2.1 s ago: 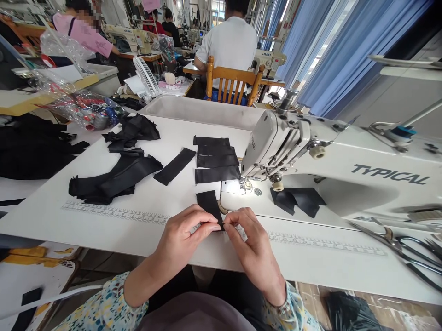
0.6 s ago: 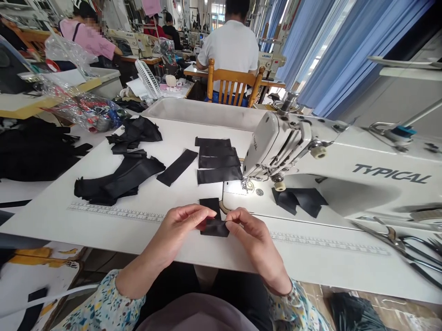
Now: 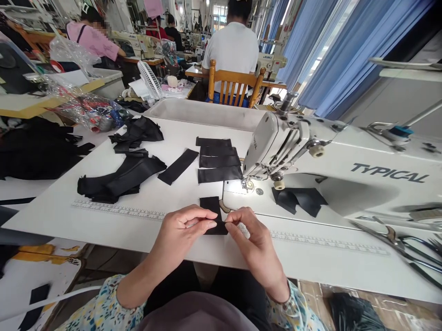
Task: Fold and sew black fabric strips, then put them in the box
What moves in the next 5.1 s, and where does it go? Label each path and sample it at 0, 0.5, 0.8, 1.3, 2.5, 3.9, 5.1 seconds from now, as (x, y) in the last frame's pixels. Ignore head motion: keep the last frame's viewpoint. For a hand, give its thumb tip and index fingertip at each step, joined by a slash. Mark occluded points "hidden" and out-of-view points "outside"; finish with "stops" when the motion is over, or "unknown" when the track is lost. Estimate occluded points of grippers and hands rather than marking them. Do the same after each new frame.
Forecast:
left hand: (216, 220)/(218, 218) (217, 225)/(214, 226) (217, 222)/(207, 224) (213, 219)/(205, 221) (213, 221)/(206, 224) (207, 234)/(209, 241) (208, 242)/(208, 253)
right hand: (230, 223)/(227, 226) (229, 224)/(227, 230) (227, 222)/(226, 228) (225, 220)/(224, 227) (224, 220)/(223, 228) (234, 231)/(228, 236) (235, 241)/(234, 248)

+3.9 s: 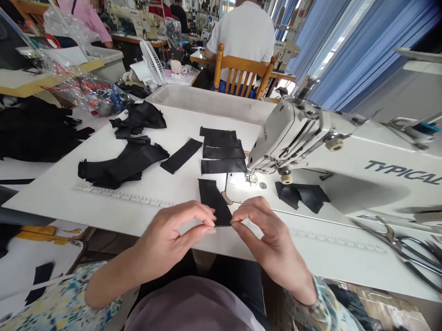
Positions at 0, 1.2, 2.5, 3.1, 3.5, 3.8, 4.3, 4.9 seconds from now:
black fabric strip: (215, 201) (218, 208) (216, 206) (216, 206) (215, 203) (209, 195) (220, 187) (222, 185)
left hand: (212, 224)/(213, 231) (210, 232)/(209, 242) (204, 231)/(217, 247) (223, 233)/(214, 244) (219, 234)/(218, 248) (225, 223)/(228, 233) (243, 194)/(248, 203) (247, 194)/(248, 203)
right hand: (238, 222)/(233, 227) (237, 232)/(235, 239) (238, 234)/(235, 235) (239, 234)/(235, 234) (237, 230)/(233, 232) (252, 219)/(245, 215) (257, 206)/(247, 196) (257, 204)/(247, 193)

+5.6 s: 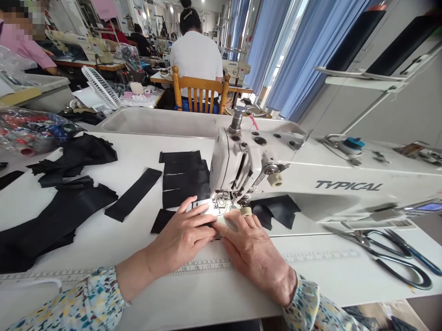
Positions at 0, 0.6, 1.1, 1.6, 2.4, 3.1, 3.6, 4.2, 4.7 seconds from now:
black fabric strip: (182, 223) (186, 221) (186, 219) (186, 218) (185, 218) (191, 213) (190, 213) (188, 213) (189, 209)
left hand: (213, 229)/(212, 241) (215, 218)/(216, 227) (214, 216)/(217, 222) (215, 217)/(220, 221) unknown
right hand: (228, 237)/(213, 224) (226, 223)/(215, 212) (226, 220)/(216, 209) (225, 221)/(216, 215) (228, 229)/(217, 221) (231, 231)/(217, 224) (230, 232)/(217, 224) (232, 234)/(216, 221) (231, 229)/(217, 217)

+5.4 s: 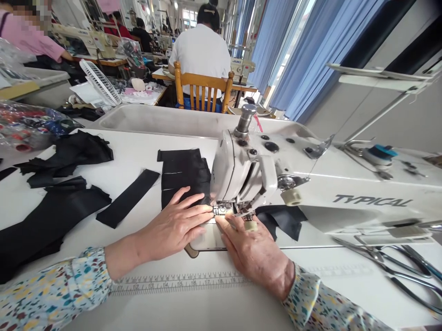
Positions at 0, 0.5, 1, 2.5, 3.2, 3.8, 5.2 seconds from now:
black fabric strip: (188, 211) (187, 210) (187, 211) (187, 208) (187, 198) (183, 206) (181, 208)
black fabric strip: (280, 219) (280, 219) (280, 219) (280, 219) (280, 219) (279, 222) (194, 274)
left hand: (203, 224)/(214, 218) (204, 225)/(215, 216) (204, 225)/(215, 217) (204, 222)/(213, 216) (205, 219)/(212, 211) (207, 244)/(216, 232) (153, 304)/(180, 290)
right hand: (227, 232)/(216, 218) (226, 240)/(217, 223) (220, 235)/(214, 220) (222, 235)/(216, 222) (228, 258)/(218, 245) (306, 240)/(302, 242) (230, 290)/(223, 258)

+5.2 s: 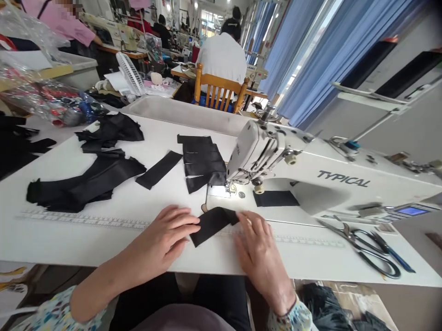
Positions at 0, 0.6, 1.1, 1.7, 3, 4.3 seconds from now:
black fabric strip: (213, 222) (215, 231) (226, 230) (221, 232) (214, 261) (203, 213)
left hand: (185, 237)/(203, 232) (185, 255)/(199, 237) (230, 214)/(242, 212) (229, 205)/(232, 200) (215, 234)/(209, 246) (172, 240)/(196, 231)
right hand: (239, 236)/(236, 215) (262, 239)/(255, 220) (241, 249)/(232, 227) (247, 238)/(237, 221) (226, 235)/(227, 248) (205, 247)/(191, 231)

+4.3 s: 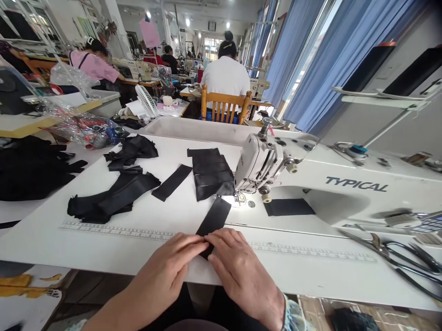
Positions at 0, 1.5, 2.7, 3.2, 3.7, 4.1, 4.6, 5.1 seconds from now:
black fabric strip: (213, 223) (231, 225) (233, 225) (232, 225) (232, 224) (233, 224) (232, 226) (234, 236)
left hand: (186, 250)/(208, 242) (230, 247)/(235, 233) (231, 245)/(236, 241) (232, 246)/(239, 243) (229, 243)/(235, 247) (229, 243)/(236, 248) (229, 244)/(230, 248) (232, 241)/(232, 247)
right hand: (217, 257)/(203, 241) (243, 248)/(240, 245) (246, 249)/(238, 246) (246, 249)/(240, 246) (245, 250)/(238, 247) (246, 250)/(239, 251) (246, 247)/(241, 251) (247, 244)/(247, 254)

